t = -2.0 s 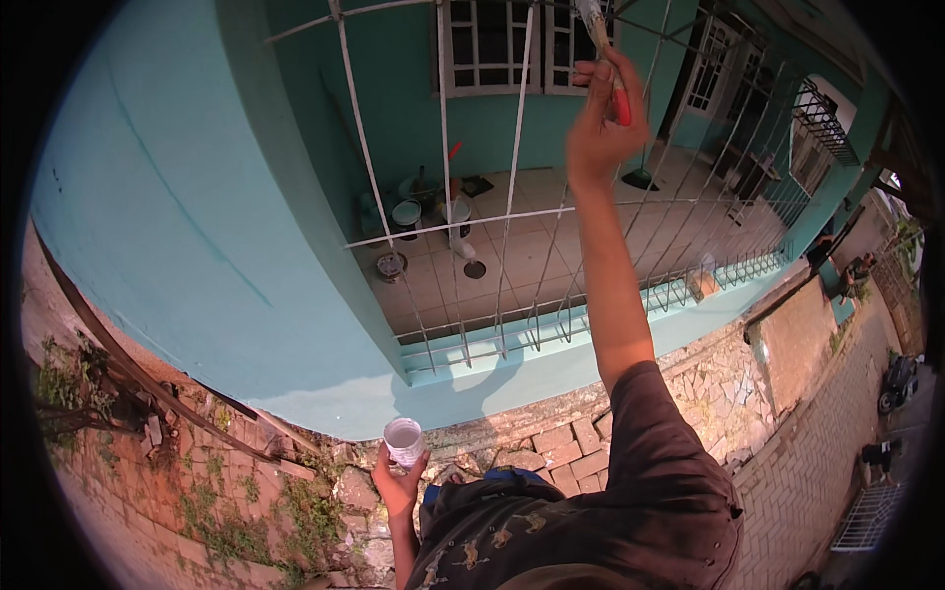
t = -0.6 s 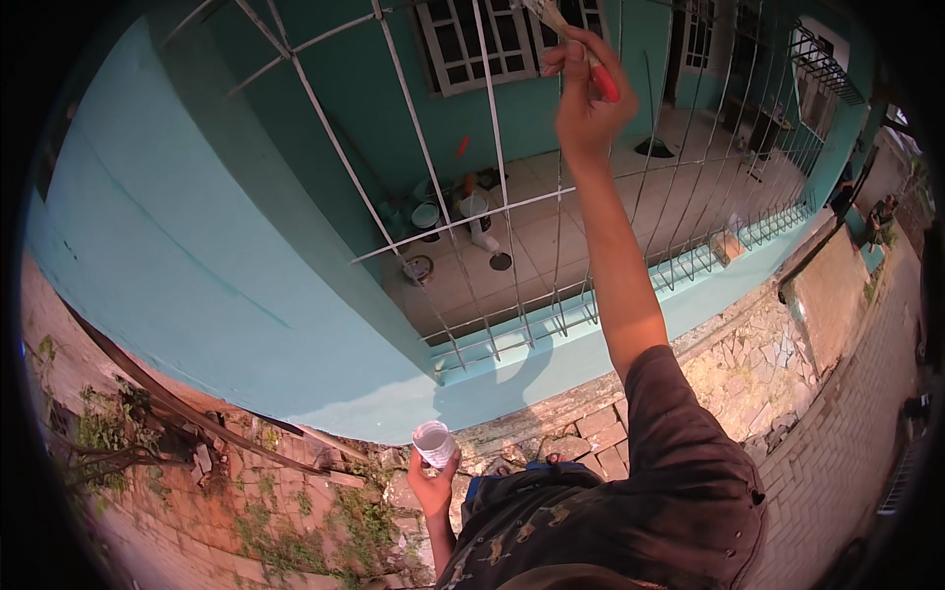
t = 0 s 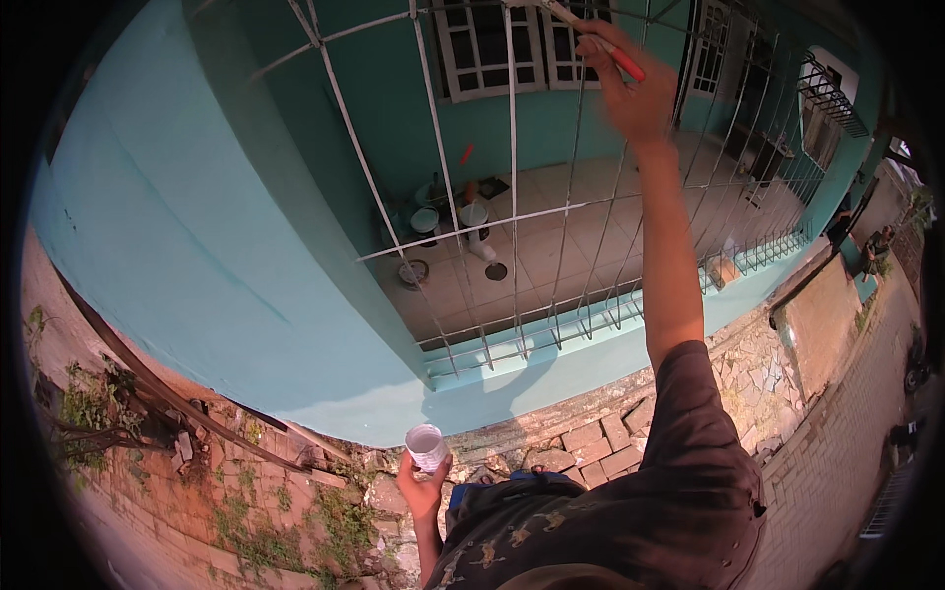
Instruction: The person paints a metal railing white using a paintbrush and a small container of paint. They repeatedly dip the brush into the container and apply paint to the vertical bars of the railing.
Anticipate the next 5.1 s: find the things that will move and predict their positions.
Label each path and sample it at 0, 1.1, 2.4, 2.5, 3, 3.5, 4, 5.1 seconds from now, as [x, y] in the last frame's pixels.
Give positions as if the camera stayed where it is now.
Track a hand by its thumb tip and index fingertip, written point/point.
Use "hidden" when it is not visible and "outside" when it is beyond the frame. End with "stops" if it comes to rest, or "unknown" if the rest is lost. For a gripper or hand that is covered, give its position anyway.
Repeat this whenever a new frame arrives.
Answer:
paintbrush with red-tipped handle: [579, 25] [604, 5] [619, 6] [602, 1] [531, 45] [544, 31] [541, 34] outside
right hand: [579, 48]/[578, 29] [613, 26]/[608, 7] [632, 22]/[624, 0] [616, 16]/outside [538, 66]/[538, 41] [542, 56]/[544, 35] [546, 53]/[544, 32] outside

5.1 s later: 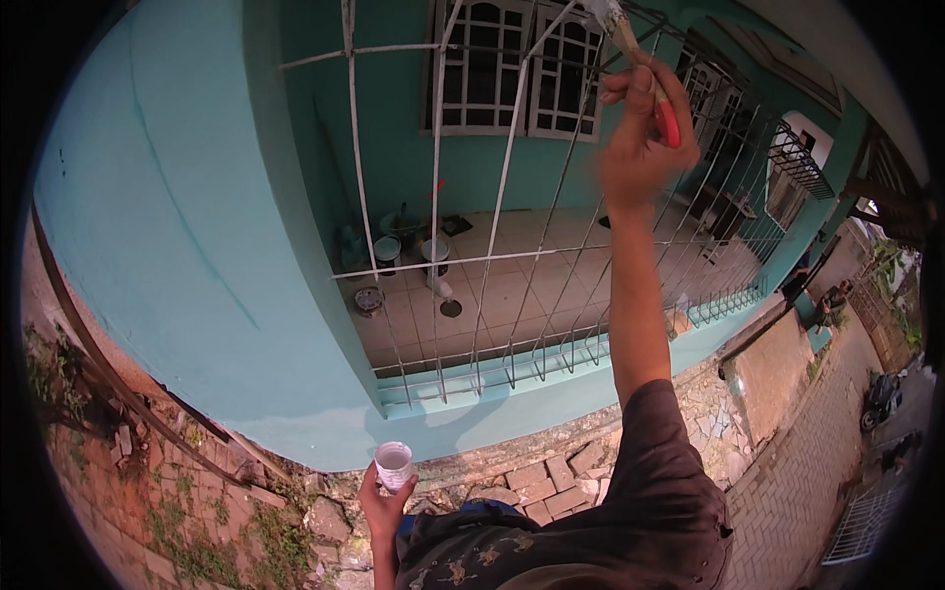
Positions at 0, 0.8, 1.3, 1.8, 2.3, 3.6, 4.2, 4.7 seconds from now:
paintbrush with red-tipped handle: [638, 60] [637, 84] [589, 100] [561, 106] [528, 116] [492, 116] [550, 100] [547, 103]
right hand: [635, 73]/[636, 52] [619, 109]/[624, 89] [567, 120]/[578, 104] [553, 125]/[559, 107] [525, 132]/[532, 114] [482, 149]/[484, 123] [549, 114]/[543, 92] [562, 112]/[541, 96]

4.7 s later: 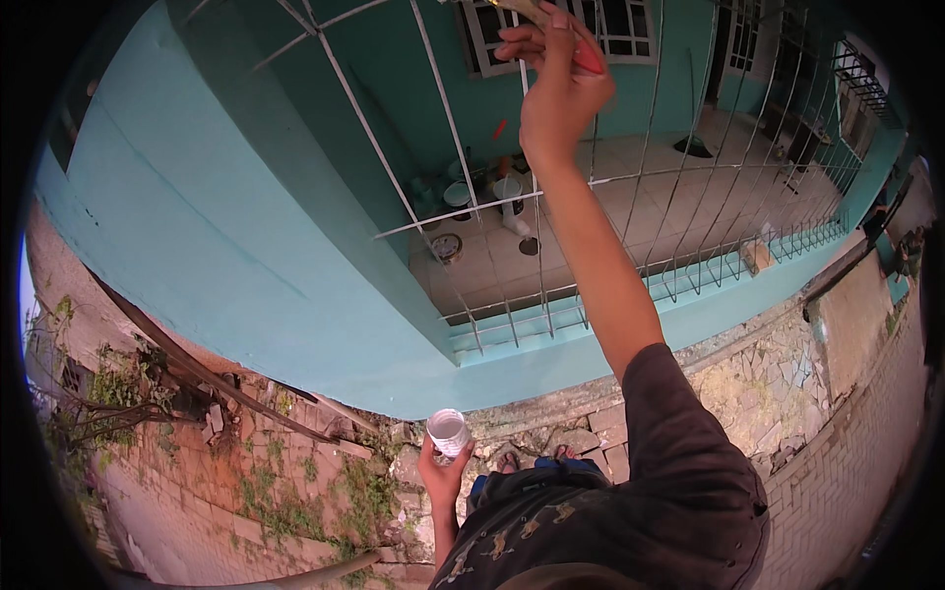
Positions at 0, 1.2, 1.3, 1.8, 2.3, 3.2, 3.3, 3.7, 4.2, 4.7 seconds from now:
paintbrush with red-tipped handle: [540, 16] [509, 6] [557, 2] [557, 9] outside outside outside [550, 32] [524, 9] [524, 2]
right hand: [559, 22]/[534, 11] [546, 2]/[520, 1] outside [574, 2]/[549, 2] [576, 10]/[555, 8] outside [605, 2]/outside [570, 34]/[561, 33] [549, 16]/[539, 14] [544, 3]/[531, 2]

